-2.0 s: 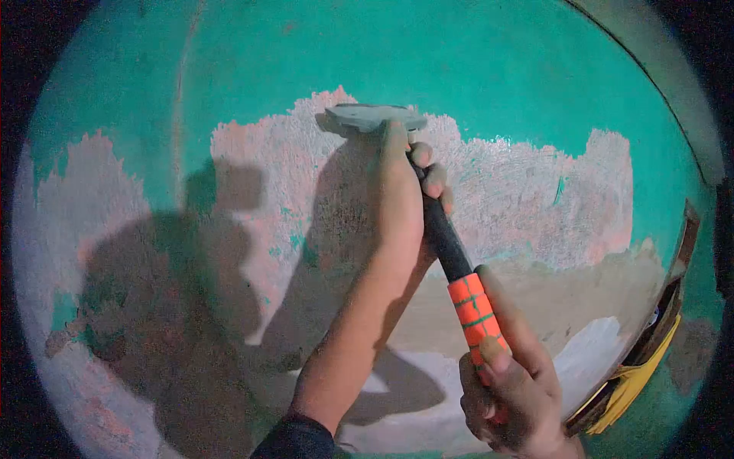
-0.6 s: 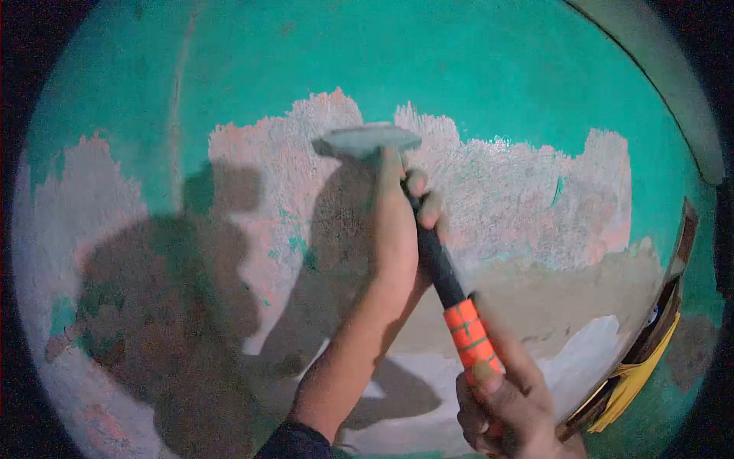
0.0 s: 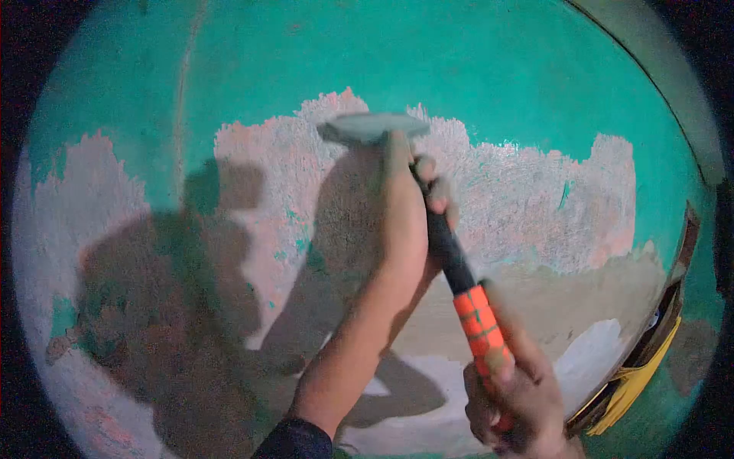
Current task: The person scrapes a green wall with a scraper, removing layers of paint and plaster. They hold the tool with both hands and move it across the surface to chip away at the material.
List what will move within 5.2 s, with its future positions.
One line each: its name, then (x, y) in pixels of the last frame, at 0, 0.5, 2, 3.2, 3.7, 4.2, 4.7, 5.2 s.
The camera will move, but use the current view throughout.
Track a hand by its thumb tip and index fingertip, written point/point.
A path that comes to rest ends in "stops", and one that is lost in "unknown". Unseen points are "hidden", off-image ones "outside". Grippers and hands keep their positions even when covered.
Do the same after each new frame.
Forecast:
long scraper with orange and black handle: (448, 254) (441, 257) (429, 267) (429, 240) (418, 261) (415, 269) (415, 264) (414, 261)
left hand: (402, 133)/(414, 158) (394, 137)/(409, 162) (391, 147)/(402, 169) (386, 123)/(404, 148) (379, 138)/(390, 159) (379, 138)/(393, 162) (378, 138)/(392, 160) (370, 133)/(397, 170)
right hand: (500, 363)/(484, 306) (502, 367)/(479, 301) (490, 386)/(468, 312) (476, 367)/(473, 292) (468, 377)/(461, 306) (465, 385)/(455, 311) (448, 387)/(462, 319) (466, 377)/(454, 309)

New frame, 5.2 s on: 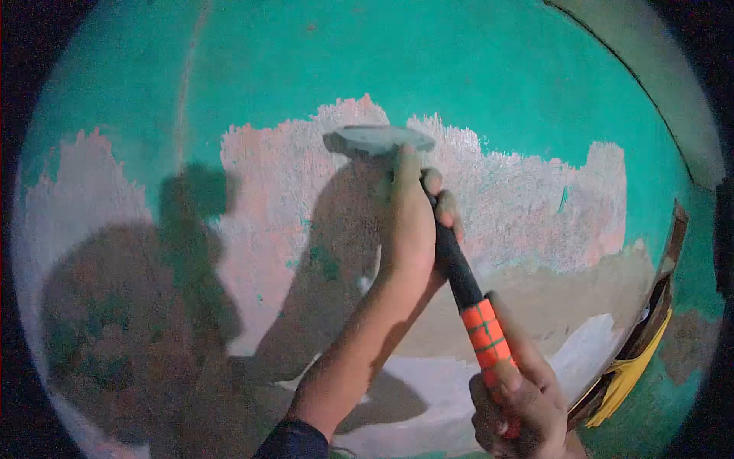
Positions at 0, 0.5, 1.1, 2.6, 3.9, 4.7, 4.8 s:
long scraper with orange and black handle: (455, 267) (444, 264) (431, 283) (428, 243) (415, 223) (399, 219) (400, 246)
left hand: (402, 142)/(427, 180) (396, 145)/(418, 180) (387, 160)/(406, 186) (376, 130)/(396, 157) (359, 108)/(380, 130) (352, 106)/(373, 134) (359, 130)/(376, 153)
right hand: (518, 366)/(489, 310) (505, 373)/(483, 305) (486, 390)/(470, 324) (502, 356)/(469, 292) (496, 337)/(459, 271) (468, 335)/(442, 267) (462, 359)/(439, 292)

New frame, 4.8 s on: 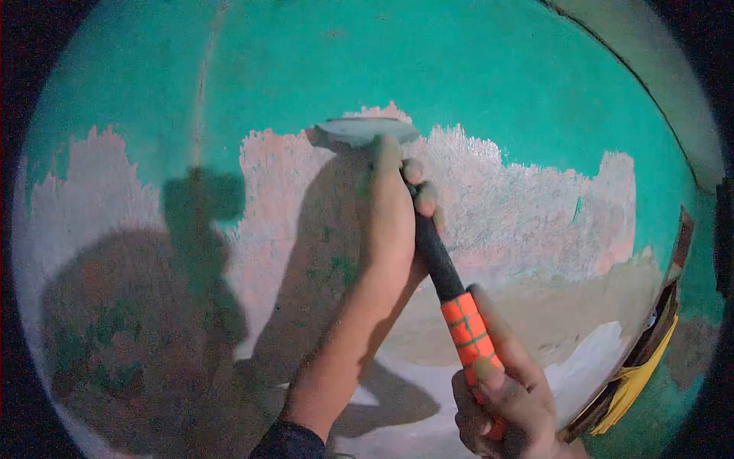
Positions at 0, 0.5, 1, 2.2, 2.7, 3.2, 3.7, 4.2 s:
long scraper with orange and black handle: (436, 259) (428, 262) (446, 259) (454, 268) (453, 257) (451, 251) (446, 240) (440, 232)
left hand: (390, 140)/(407, 164) (386, 138)/(408, 175) (403, 140)/(429, 179) (406, 143)/(422, 168) (406, 138)/(422, 161) (403, 134)/(418, 157) (398, 125)/(410, 146) (396, 122)/(408, 147)
right hand: (502, 369)/(474, 304) (485, 374)/(465, 307) (506, 372)/(480, 309) (505, 394)/(493, 318) (517, 388)/(492, 312) (533, 377)/(494, 301) (507, 363)/(489, 291) (500, 358)/(480, 291)

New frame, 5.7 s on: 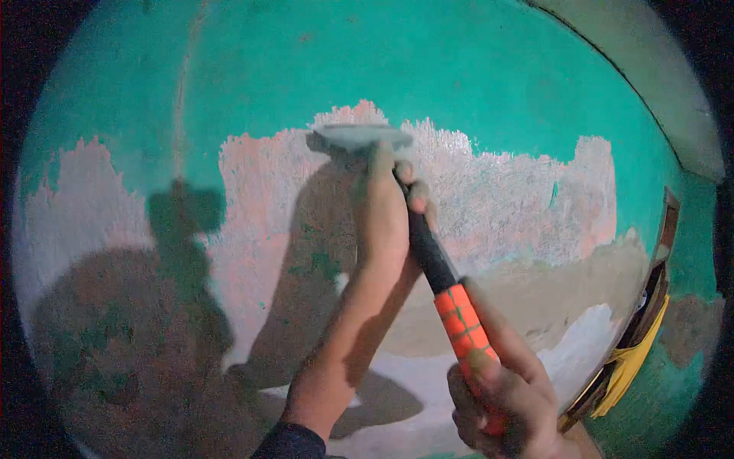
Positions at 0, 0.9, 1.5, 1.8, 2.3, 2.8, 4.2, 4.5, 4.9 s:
long scraper with orange and black handle: (427, 250) (431, 230) (441, 261) (441, 264) (438, 252) (438, 254) (440, 250) (443, 253) (445, 239)
left hand: (383, 140)/(403, 170) (379, 121)/(394, 145) (390, 148)/(406, 178) (394, 144)/(407, 173) (401, 147)/(413, 178) (391, 138)/(411, 175) (393, 133)/(413, 167) stops
right hand: (509, 357)/(468, 294) (512, 342)/(471, 282) (512, 364)/(481, 304) (513, 363)/(480, 301) (510, 360)/(476, 298) (510, 357)/(477, 295) (511, 353)/(476, 292) (525, 349)/(481, 288) (508, 352)/(478, 295)

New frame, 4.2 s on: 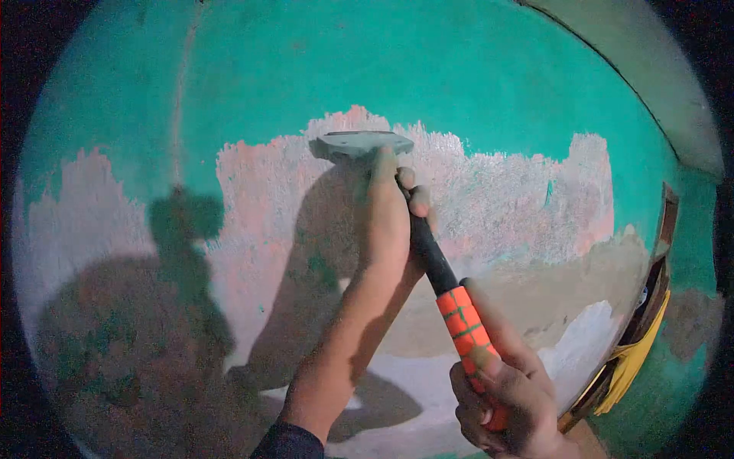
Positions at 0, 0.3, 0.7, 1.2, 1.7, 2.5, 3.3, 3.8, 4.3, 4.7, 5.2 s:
long scraper with orange and black handle: (428, 252) (432, 255) (433, 241) (432, 237) (427, 236) (434, 244) (441, 245) (452, 242) (462, 248) (459, 238) (463, 260)
left hand: (382, 138)/(402, 171) (387, 143)/(404, 175) (386, 138)/(407, 172) (387, 136)/(401, 159) (381, 137)/(398, 160) (392, 139)/(409, 163) (397, 140)/(415, 166) (397, 133)/(421, 168) (418, 146)/(431, 166) (401, 128)/(420, 159) (426, 154)/(432, 178)
right hand: (498, 353)/(465, 293) (512, 349)/(470, 289) (496, 352)/(469, 295) (508, 343)/(472, 285) (499, 348)/(468, 288) (497, 350)/(471, 288) (494, 356)/(477, 299) (524, 349)/(491, 293) (523, 344)/(495, 294) (532, 328)/(494, 279) (525, 341)/(495, 294)

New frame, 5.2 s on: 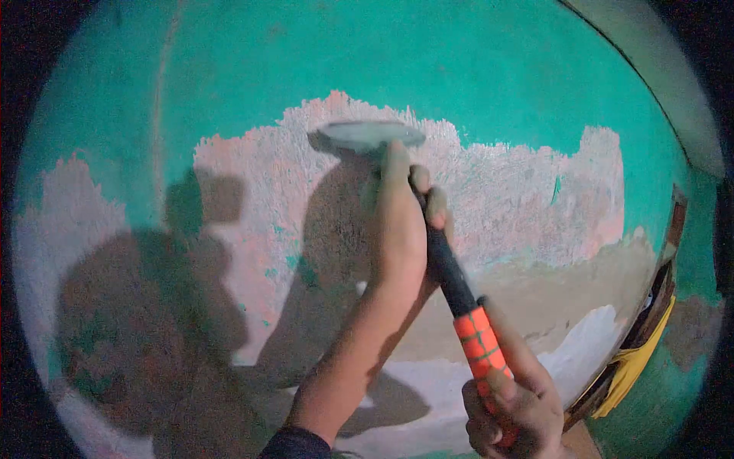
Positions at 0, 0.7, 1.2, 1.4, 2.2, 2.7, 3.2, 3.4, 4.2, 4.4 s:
long scraper with orange and black handle: (446, 273) (452, 269) (461, 302) (462, 300) (461, 279) (457, 283) (464, 275) (466, 257) (463, 273) (475, 300)
left hand: (408, 143)/(416, 171) (396, 141)/(419, 159) (413, 176)/(442, 195) (409, 179)/(439, 192) (409, 165)/(440, 171) (411, 157)/(439, 174) (407, 145)/(433, 161) (405, 139)/(431, 156) (416, 148)/(440, 164) (440, 180)/(463, 195)
right hand: (511, 380)/(484, 314) (502, 383)/(487, 320) (490, 408)/(509, 357) (504, 402)/(510, 353) (524, 408)/(524, 340) (515, 409)/(514, 342) (526, 397)/(530, 323) (527, 392)/(524, 320) (509, 395)/(507, 338) (505, 407)/(514, 356)

